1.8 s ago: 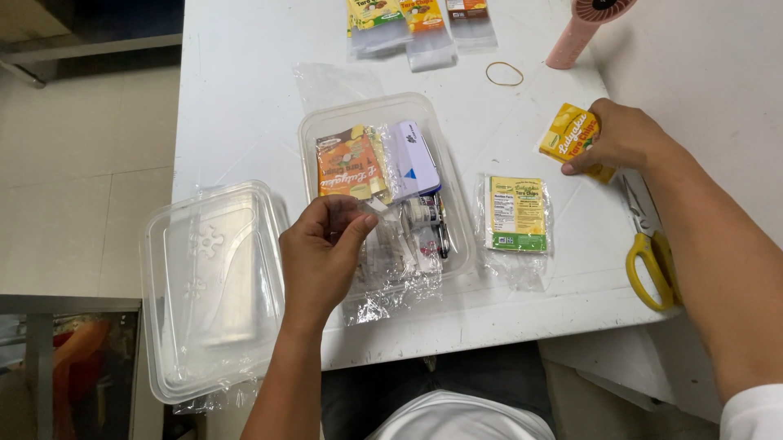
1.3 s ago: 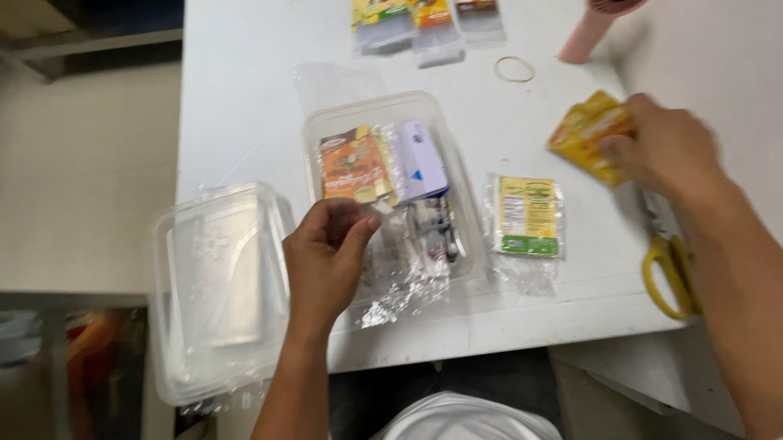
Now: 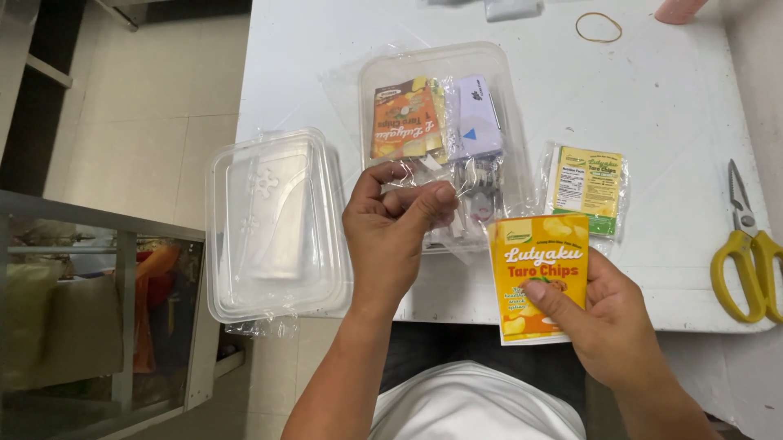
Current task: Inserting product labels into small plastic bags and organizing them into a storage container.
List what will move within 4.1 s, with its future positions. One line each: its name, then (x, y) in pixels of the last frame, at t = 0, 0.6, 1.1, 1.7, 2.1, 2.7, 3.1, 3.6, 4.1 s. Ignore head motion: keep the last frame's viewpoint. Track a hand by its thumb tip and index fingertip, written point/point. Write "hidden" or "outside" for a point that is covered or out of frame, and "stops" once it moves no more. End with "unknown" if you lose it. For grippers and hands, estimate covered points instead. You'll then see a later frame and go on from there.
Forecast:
stack of yellow taro chips labels: (541, 279) (513, 280) (511, 289) (517, 281) (520, 265) (521, 272) (513, 278) (516, 288) (510, 284)
large clear plastic bag: (416, 171) (459, 180) (466, 172) (408, 174) (419, 179) (457, 188) (418, 174) (461, 193) (478, 181)
left hand: (445, 191)/(408, 177) (485, 219)/(451, 193) (496, 224)/(465, 191) (511, 249)/(479, 212) (511, 253)/(479, 218) (482, 223)/(469, 203) (502, 258)/(469, 218) (507, 272)/(477, 220) (501, 260)/(467, 214)
right hand: (529, 290)/(531, 249) (507, 287)/(495, 241) (500, 291)/(484, 257) (520, 287)/(501, 261) (523, 273)/(521, 206) (533, 275)/(514, 258) (535, 267)/(530, 233) (551, 235)/(539, 225) (571, 234)/(562, 237)

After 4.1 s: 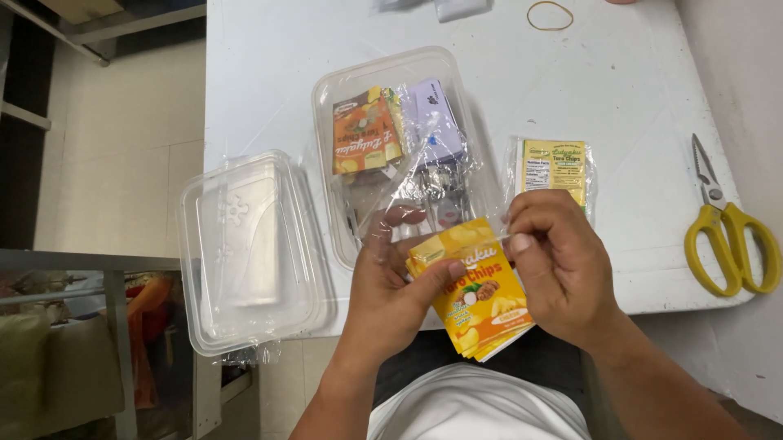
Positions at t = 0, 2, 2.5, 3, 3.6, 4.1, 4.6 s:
stack of yellow taro chips labels: (472, 288) hidden (476, 212) (427, 269) (489, 275) (392, 194) (383, 170)
large clear plastic bag: (428, 189) hidden (493, 130) (460, 213) (519, 260) (373, 157) (381, 146)
left hand: (460, 266)/(425, 222) (280, 189)/(193, 129) (458, 234)/(452, 188) (398, 219)/(406, 205) (424, 355)/(416, 244) (360, 225)/(324, 187) (395, 222)/(384, 154)

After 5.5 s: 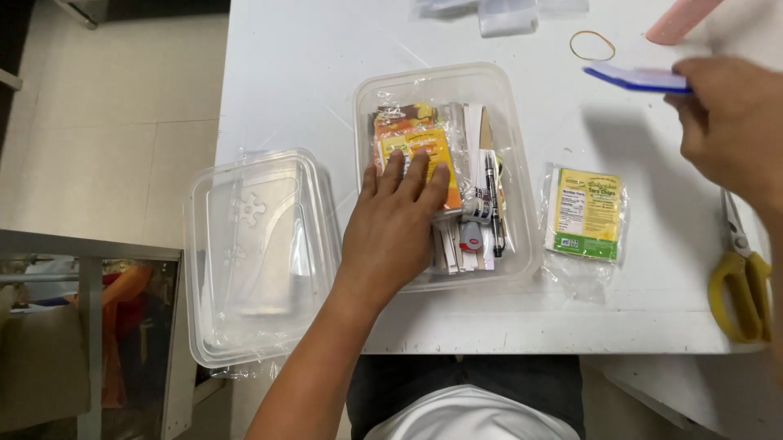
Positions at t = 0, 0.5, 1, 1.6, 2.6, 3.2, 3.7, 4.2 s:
stack of yellow taro chips labels: (418, 164) (418, 162) (415, 156) (427, 162) (422, 170) (402, 159) (412, 177) (412, 177)
large clear plastic bag: (428, 147) (430, 150) (427, 145) (435, 150) (429, 160) (404, 155) (411, 185) (411, 185)
bagged stack of yellow-green labels: (586, 214) (586, 214) (586, 214) (586, 214) (591, 114) (458, 143) (468, 145) (468, 145)
blue and lavender ink pad: (639, 78) (644, 130) stops
date stamp with red-tipped handle: (473, 218) (473, 218) (466, 217) (666, 121) hidden (664, 125) stops
clear plastic container lid: (263, 257) (263, 257) (263, 257) (263, 257) (263, 257) (263, 257) (260, 258) (249, 287)
left hand: (411, 216)/(441, 166) (416, 219)/(442, 166) (412, 204)/(427, 149) (435, 229)/(443, 170) (389, 204)/(401, 149) (390, 207)/(409, 160) (192, 309)/(184, 306) (152, 375)/(130, 358)
right hand: (674, 99)/(673, 79) (529, 203)/(520, 149) (485, 235)/(456, 181) (665, 139)/(673, 83) (560, 130)/(552, 83) (438, 189)/(452, 131) (471, 348)/(455, 317) outside/(367, 318)

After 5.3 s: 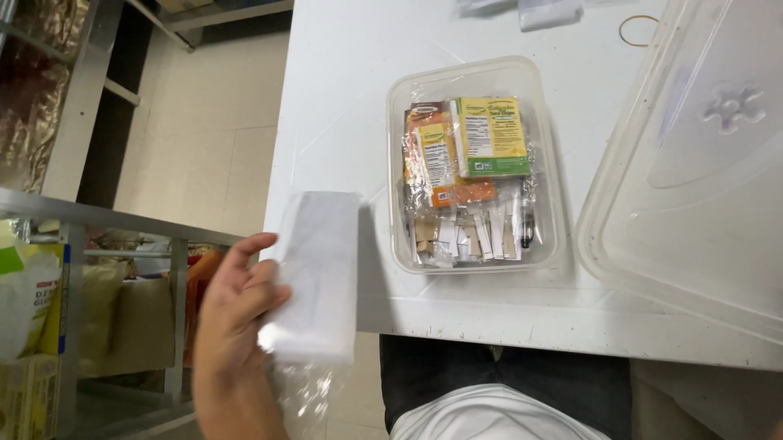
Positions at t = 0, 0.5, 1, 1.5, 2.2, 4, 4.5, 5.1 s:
bagged stack of yellow-green labels: (492, 137) (492, 137) (492, 137) (492, 137) (514, 141) hidden hidden hidden
clear plastic container lid: hidden hidden (685, 143) (502, 144) (460, 168) hidden outside outside
pack of small clear plastic bags: (314, 279) (462, 170) (455, 167) (455, 136) (452, 175) hidden hidden hidden
clear plastic storage container: (472, 166) (472, 166) (472, 166) (477, 153) (467, 177) outside stops
stack of sleeves with yellow-green labels: (485, 6) (485, 6) (485, 6) (485, 6) (485, 6) outside outside outside
left hand: (285, 294)/(269, 241) (428, 204)/(430, 186) (438, 229)/(421, 239) (445, 208)/(421, 167) (417, 205)/(386, 173) outside outside outside

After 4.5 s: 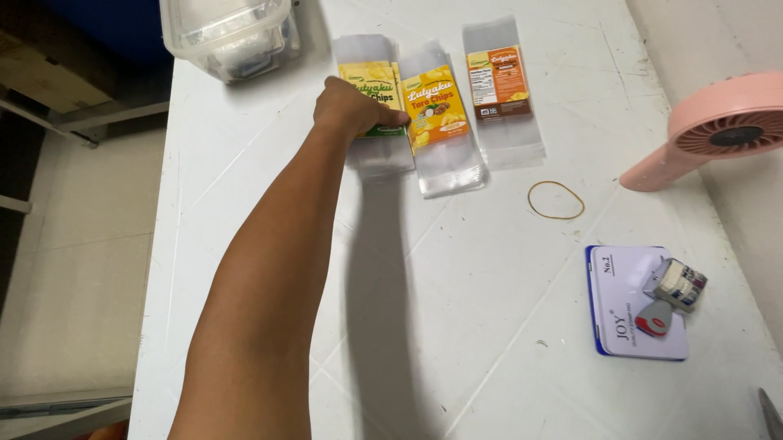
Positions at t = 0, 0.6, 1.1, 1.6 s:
stack of sleeves with yellow-green labels: (373, 103) (333, 152) outside outside
left hand: (409, 118)/(348, 97) (367, 161)/(343, 156) outside/(353, 402) outside

